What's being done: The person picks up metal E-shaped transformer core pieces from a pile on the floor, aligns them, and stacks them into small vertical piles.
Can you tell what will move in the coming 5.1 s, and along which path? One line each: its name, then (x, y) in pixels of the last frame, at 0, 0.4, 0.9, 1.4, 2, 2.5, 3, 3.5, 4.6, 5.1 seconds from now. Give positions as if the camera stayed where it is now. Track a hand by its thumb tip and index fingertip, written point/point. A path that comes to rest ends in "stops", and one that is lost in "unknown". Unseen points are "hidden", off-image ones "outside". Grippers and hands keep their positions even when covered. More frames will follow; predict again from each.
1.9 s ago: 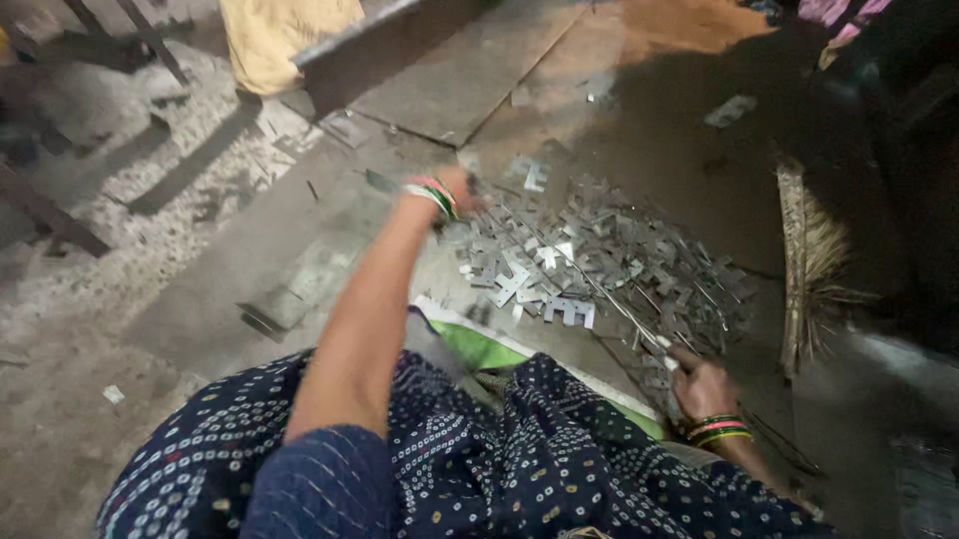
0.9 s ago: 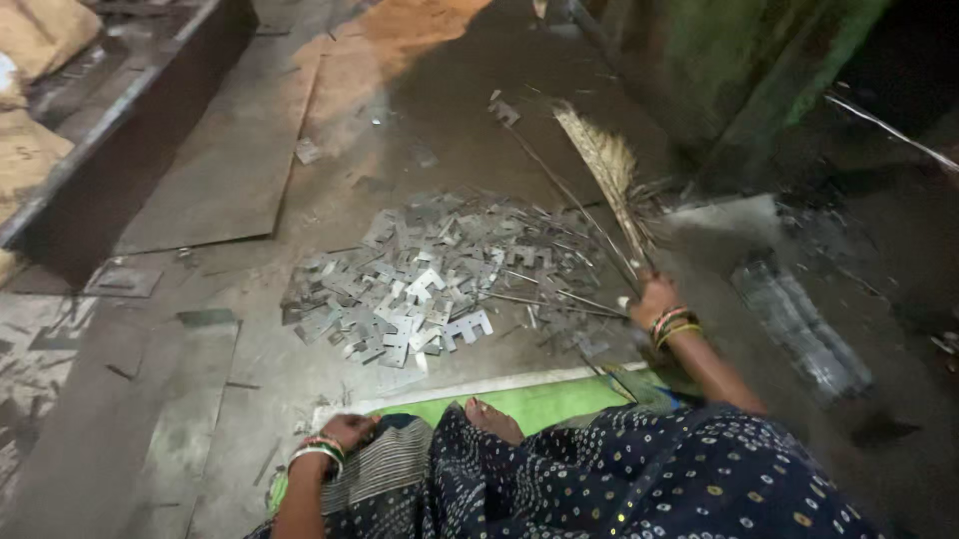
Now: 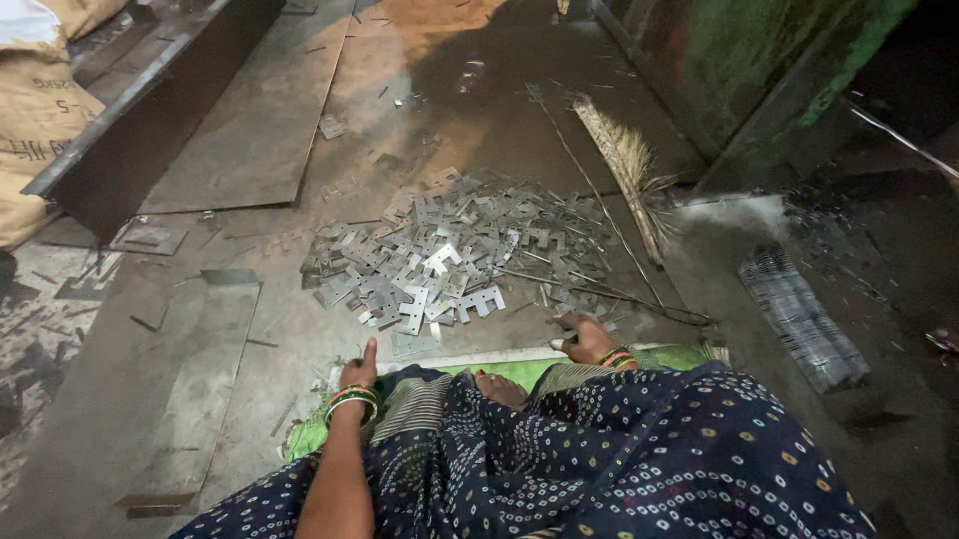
long metal tray with bent ends: (198, 386) (198, 386) (198, 386) (198, 386) (246, 398) (242, 386) (294, 346) (255, 364) stops
left hand: (378, 342)/(365, 362) (507, 287)/(494, 277) (842, 461)/(872, 440) (730, 482)/(765, 408) (197, 473)/(149, 497) (233, 483)/(226, 492) (276, 422)/(277, 433) (296, 363)/(292, 366) (468, 382)/(472, 380) (441, 354)/(435, 342)
right hand: (559, 345)/(559, 318) (646, 153)/(651, 115) (685, 127)/(689, 71) (546, 294)/(513, 261) (451, 361)/(431, 340) (415, 363)/(388, 343) (435, 334)/(416, 301) (567, 364)/(569, 358) (538, 387)/(548, 334) (515, 296)/(504, 299)

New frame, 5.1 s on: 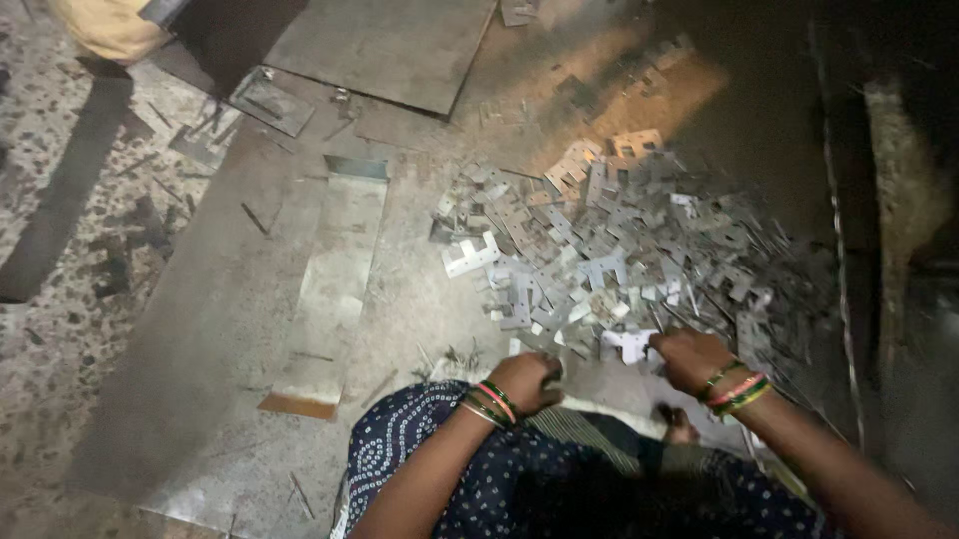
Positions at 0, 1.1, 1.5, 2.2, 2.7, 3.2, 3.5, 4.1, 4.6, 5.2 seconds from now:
stack of E-shaped metal plates: hidden (457, 140) (511, 110) (462, 146) (532, 219) (462, 285) (462, 289) (466, 294) (477, 271) (486, 273)
left hand: (558, 400)/(555, 377) (453, 157)/(450, 151) (507, 119)/(507, 120) (464, 163)/(467, 164) (533, 238)/(531, 239) (462, 278)/(460, 271) (467, 285)/(461, 271) (479, 280)/(470, 271) (480, 285)/(473, 269) (483, 289)/(482, 276)
right hand: (677, 362)/(656, 352) (605, 365)/(594, 340) (617, 370)/(601, 347) (606, 371)/(601, 345) (606, 372)/(601, 347) (526, 291)/(550, 282) (551, 277)/(554, 267) (537, 290)/(536, 268) (540, 274)/(531, 260) (541, 265)/(535, 256)

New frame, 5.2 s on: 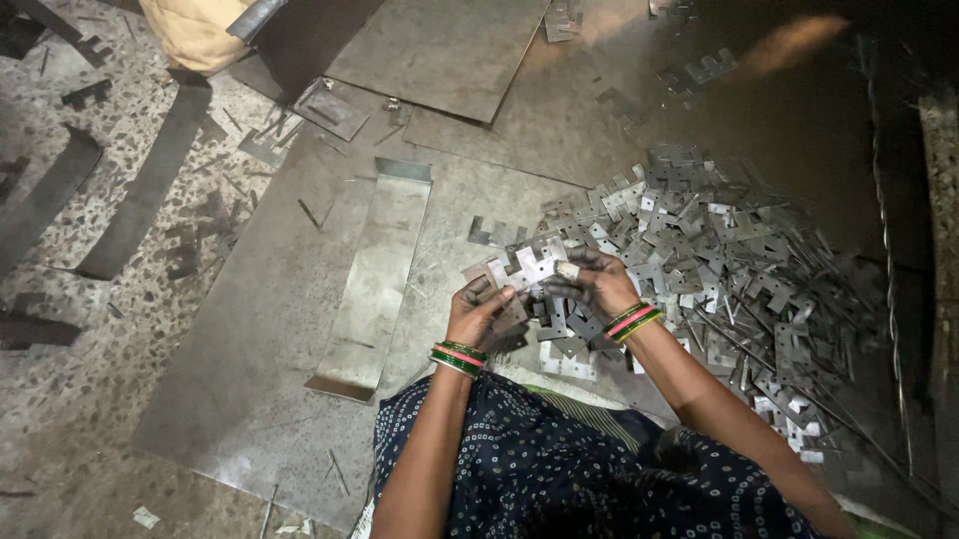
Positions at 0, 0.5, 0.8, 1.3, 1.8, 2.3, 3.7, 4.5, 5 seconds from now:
stack of E-shaped metal plates: (512, 275) (533, 286) (535, 291) (522, 308) (493, 311) (479, 308) (491, 316) (490, 320) (479, 318)
left hand: (509, 292)/(509, 279) (533, 313)/(526, 283) (538, 317)/(528, 285) (538, 322)/(524, 306) (451, 271)/(487, 273) (438, 279)/(466, 265) (479, 287)/(484, 275) (455, 284)/(488, 277) (451, 286)/(475, 289)
right hand: (568, 266)/(563, 257) (574, 263)/(565, 256) (575, 265)/(568, 258) (592, 265)/(587, 264) (569, 263)/(557, 247) (551, 250)/(538, 235) (573, 233)/(576, 226) (552, 248)/(533, 236) (557, 253)/(550, 242)

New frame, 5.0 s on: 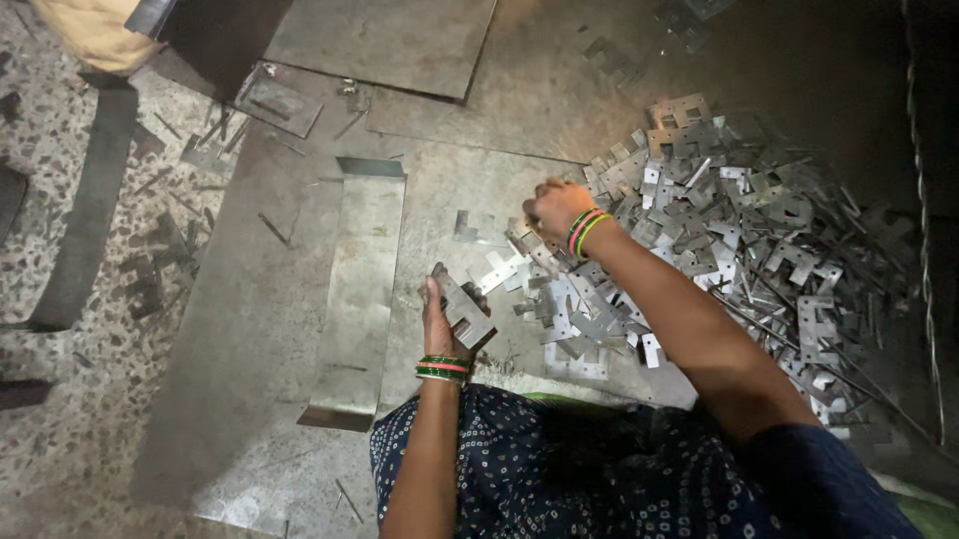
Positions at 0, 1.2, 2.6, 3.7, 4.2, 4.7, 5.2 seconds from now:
stack of E-shaped metal plates: (462, 308) (478, 306) (475, 312) (485, 322) (505, 322) stops
left hand: (427, 278)/(455, 277) (434, 278)/(458, 264) (427, 283)/(464, 272) (446, 287)/(472, 278) (474, 285)/(487, 287) (476, 291)/(488, 292) (468, 286)/(494, 286)
right hand: (540, 228)/(531, 216) (537, 241)/(522, 225) (541, 272)/(527, 251) (585, 282)/(589, 270) (570, 266)/(577, 240) (579, 272)/(588, 247) (558, 305)/(535, 288)

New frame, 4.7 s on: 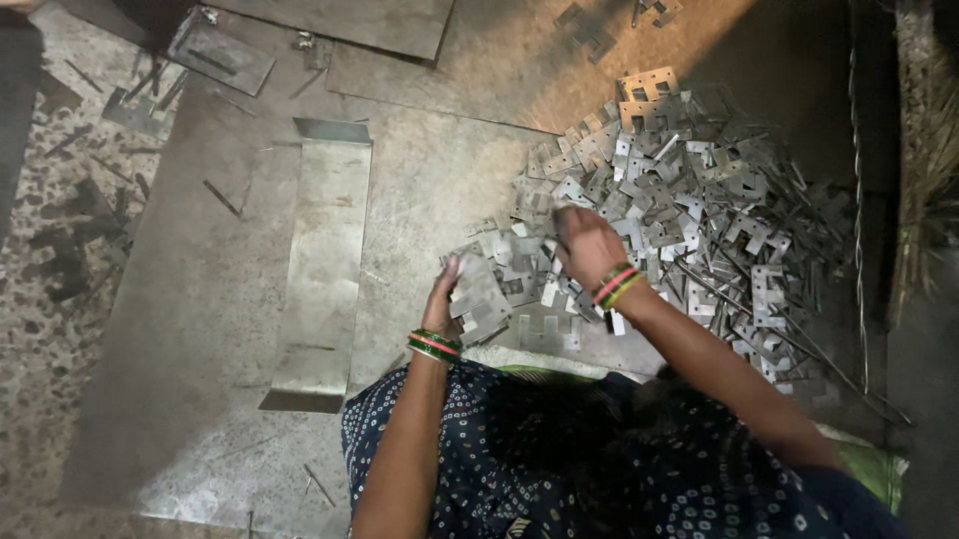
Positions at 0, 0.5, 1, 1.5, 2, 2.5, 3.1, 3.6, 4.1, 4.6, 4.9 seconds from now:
stack of E-shaped metal plates: (478, 298) (477, 295) (472, 295) (472, 292) (469, 288) (467, 294) (476, 287) (470, 286) (462, 287) stops
right hand: (556, 243)/(565, 218) (537, 276)/(514, 259) (541, 220)/(540, 197) (535, 222)/(526, 195) (529, 233)/(507, 221) (557, 249)/(561, 226) (555, 211)/(559, 196) (543, 238)/(542, 219) (530, 265)/(538, 245) (532, 271)/(524, 231) (532, 271)/(518, 236)

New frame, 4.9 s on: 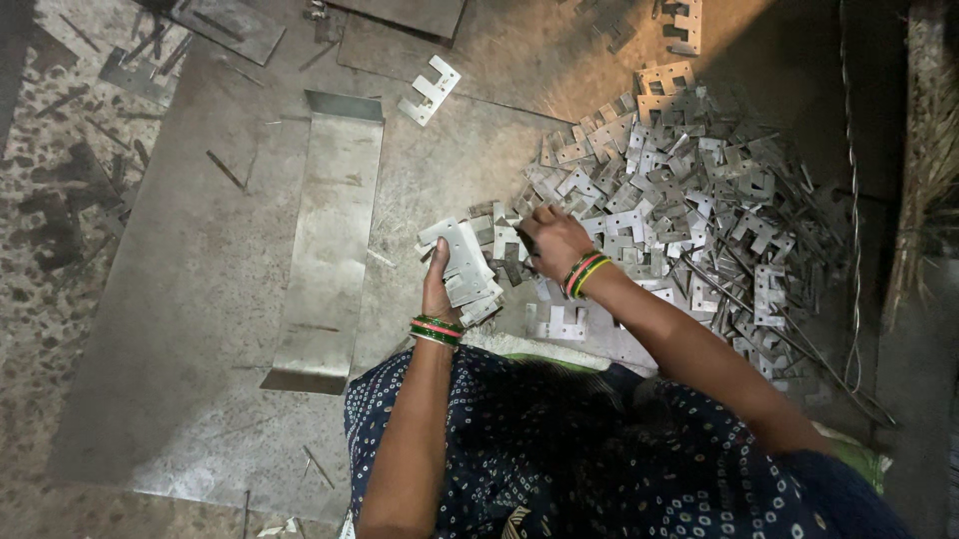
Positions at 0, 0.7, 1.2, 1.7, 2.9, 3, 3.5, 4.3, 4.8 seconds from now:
left hand: (440, 240)/(469, 237) (440, 239)/(466, 237) (459, 246)/(475, 241) (455, 243)/(470, 236) (427, 242)/(463, 237) (426, 242)/(466, 237) (432, 242)/(467, 237) (469, 251)/(479, 248) (427, 247)/(451, 238)
right hand: (536, 261)/(525, 224) (524, 239)/(509, 215) (557, 232)/(538, 209) (539, 230)/(528, 201) (554, 249)/(535, 225) (553, 245)/(534, 226) (536, 223)/(550, 205) (535, 232)/(531, 221) (526, 245)/(505, 233)

